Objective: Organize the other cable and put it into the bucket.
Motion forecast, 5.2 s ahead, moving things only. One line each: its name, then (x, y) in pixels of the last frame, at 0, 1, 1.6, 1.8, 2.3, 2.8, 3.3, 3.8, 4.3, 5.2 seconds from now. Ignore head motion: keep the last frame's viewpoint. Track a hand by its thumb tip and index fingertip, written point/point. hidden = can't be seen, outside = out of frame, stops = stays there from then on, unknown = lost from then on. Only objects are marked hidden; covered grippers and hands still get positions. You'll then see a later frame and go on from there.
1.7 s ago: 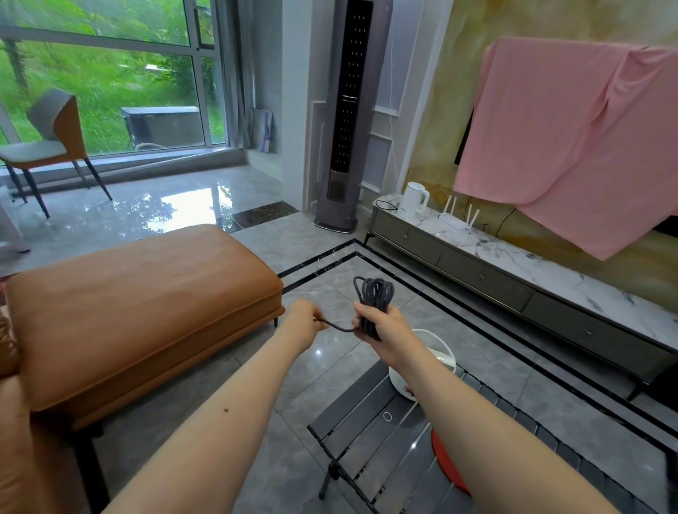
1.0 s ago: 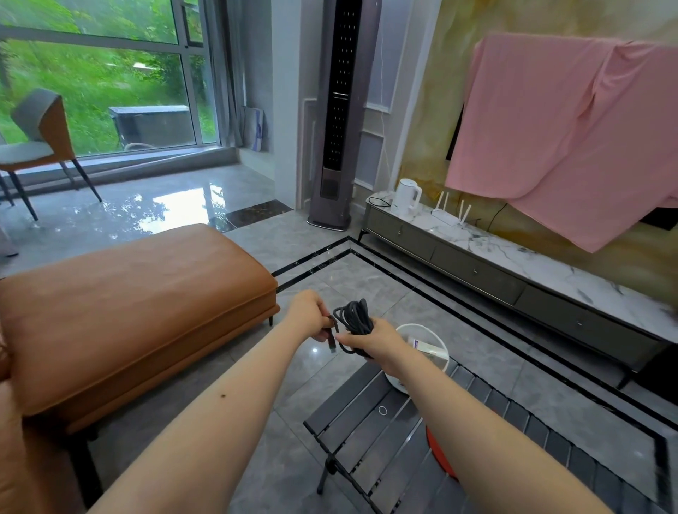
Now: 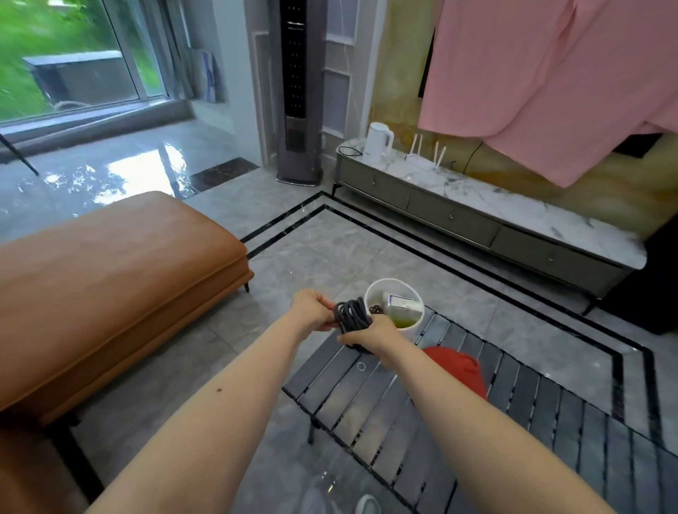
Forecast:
coiled black cable: (353, 318) (391, 342) (389, 358) (387, 355) (385, 360) (371, 349) (326, 325) (274, 318) (249, 296) (254, 306)
white rubber band: (361, 367) hidden hidden hidden (360, 370) (353, 355) (310, 349) (238, 340) (194, 277) (249, 293)
left hand: (332, 319)/(334, 310) (368, 357)/(368, 356) (356, 363)/(358, 365) (356, 365)/(354, 363) (356, 371)/(352, 369) (352, 350)/(351, 347) (300, 335)/(299, 328) (236, 330)/(237, 333) (190, 283)/(204, 268) (256, 310)/(261, 289)
right hand: (336, 339)/(344, 331) (381, 349)/(384, 349) (382, 362)/(386, 363) (380, 361)/(383, 361) (377, 367)/(383, 364) (361, 357)/(367, 354) (310, 343)/(315, 338) (270, 340)/(271, 338) (244, 323)/(248, 315) (268, 320)/(263, 313)

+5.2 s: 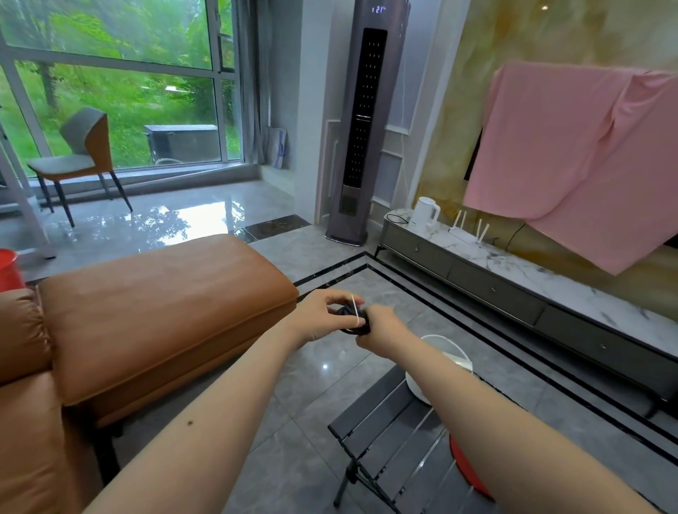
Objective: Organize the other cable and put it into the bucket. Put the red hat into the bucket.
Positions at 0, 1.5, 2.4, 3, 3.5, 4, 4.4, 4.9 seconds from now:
coiled black cable: (355, 320) (462, 330) (440, 355) (427, 368) stops
white rubber band: (355, 308) (463, 325) (439, 359) (430, 362) (422, 365) stops
red woven hat: (466, 466) (466, 466) (466, 466) (466, 466) (479, 468) (474, 472) (478, 467) (511, 430)
left hand: (361, 321)/(364, 307) (478, 328)/(474, 314) (452, 337)/(444, 339) (429, 352)/(427, 352) (468, 409)/(459, 406) (512, 454)/(488, 416) (509, 449)/(487, 414) (533, 389)/(509, 371)
right hand: (361, 335)/(357, 329) (472, 337)/(467, 329) (440, 349)/(449, 354) (447, 367)/(445, 370) (519, 421)/(511, 414) (524, 430)/(520, 423) (513, 409)/(513, 407) (533, 353)/(532, 354)

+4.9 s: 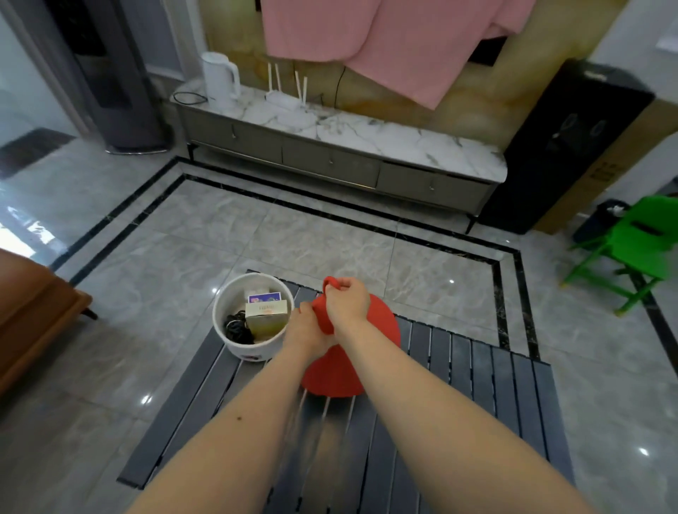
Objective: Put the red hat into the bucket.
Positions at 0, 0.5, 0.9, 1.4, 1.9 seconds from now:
red woven hat: (347, 344) (270, 312) (253, 315) (259, 314) (260, 317)
left hand: (338, 330)/(313, 312) (275, 298)/(240, 278) (251, 297)/(220, 273) (259, 293)/(234, 269) (259, 300)/(237, 273)
right hand: (330, 284)/(331, 282) (260, 261)/(261, 260) (239, 266)/(242, 261) (249, 267)/(253, 264) (266, 280)/(270, 282)

